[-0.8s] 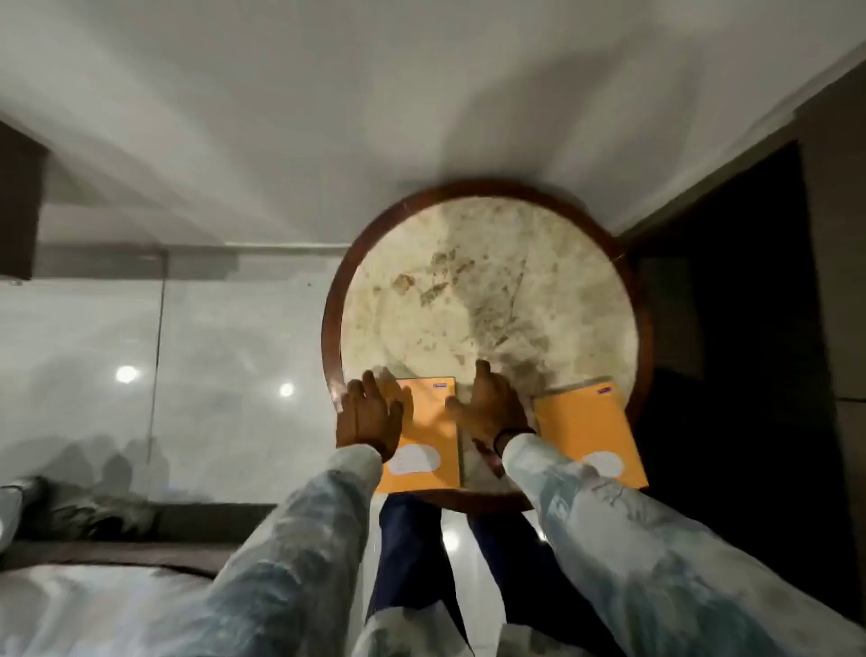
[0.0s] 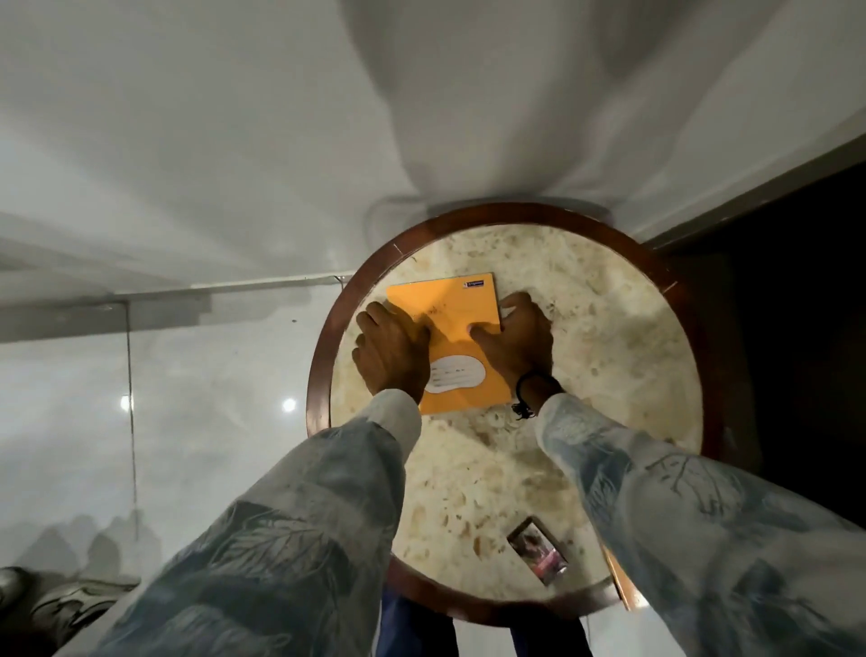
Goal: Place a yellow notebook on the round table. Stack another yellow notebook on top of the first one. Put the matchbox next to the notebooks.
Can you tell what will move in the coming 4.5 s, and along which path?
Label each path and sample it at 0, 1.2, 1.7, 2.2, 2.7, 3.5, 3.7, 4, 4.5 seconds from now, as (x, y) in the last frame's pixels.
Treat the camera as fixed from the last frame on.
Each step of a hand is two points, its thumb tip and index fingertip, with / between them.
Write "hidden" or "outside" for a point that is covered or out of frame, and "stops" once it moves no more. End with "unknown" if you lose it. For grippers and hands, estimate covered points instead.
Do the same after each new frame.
yellow notebook: (448, 344) (460, 351) (464, 343) (469, 333) (462, 341) hidden hidden hidden hidden
yellow notebook: (628, 582) (573, 413) (450, 342) (471, 334) (462, 344) (453, 345) stops
small red and black matchbox: (537, 550) (537, 550) (537, 550) (537, 550) (537, 550) (537, 550) (534, 542) (564, 378) (562, 338)
left hand: (426, 318)/(383, 315) (522, 380)/(482, 373) (419, 342)/(386, 320) (436, 334)/(411, 305) (424, 349)/(401, 329) (490, 370)/(460, 323) stops
right hand: (472, 329)/(500, 313) (561, 415)/(595, 402) (467, 359)/(496, 350) (502, 317)/(509, 302) (497, 337)/(501, 333) (518, 520)/(532, 480) (530, 571)/(534, 515) (548, 387)/(576, 360) (560, 330)/(602, 303)

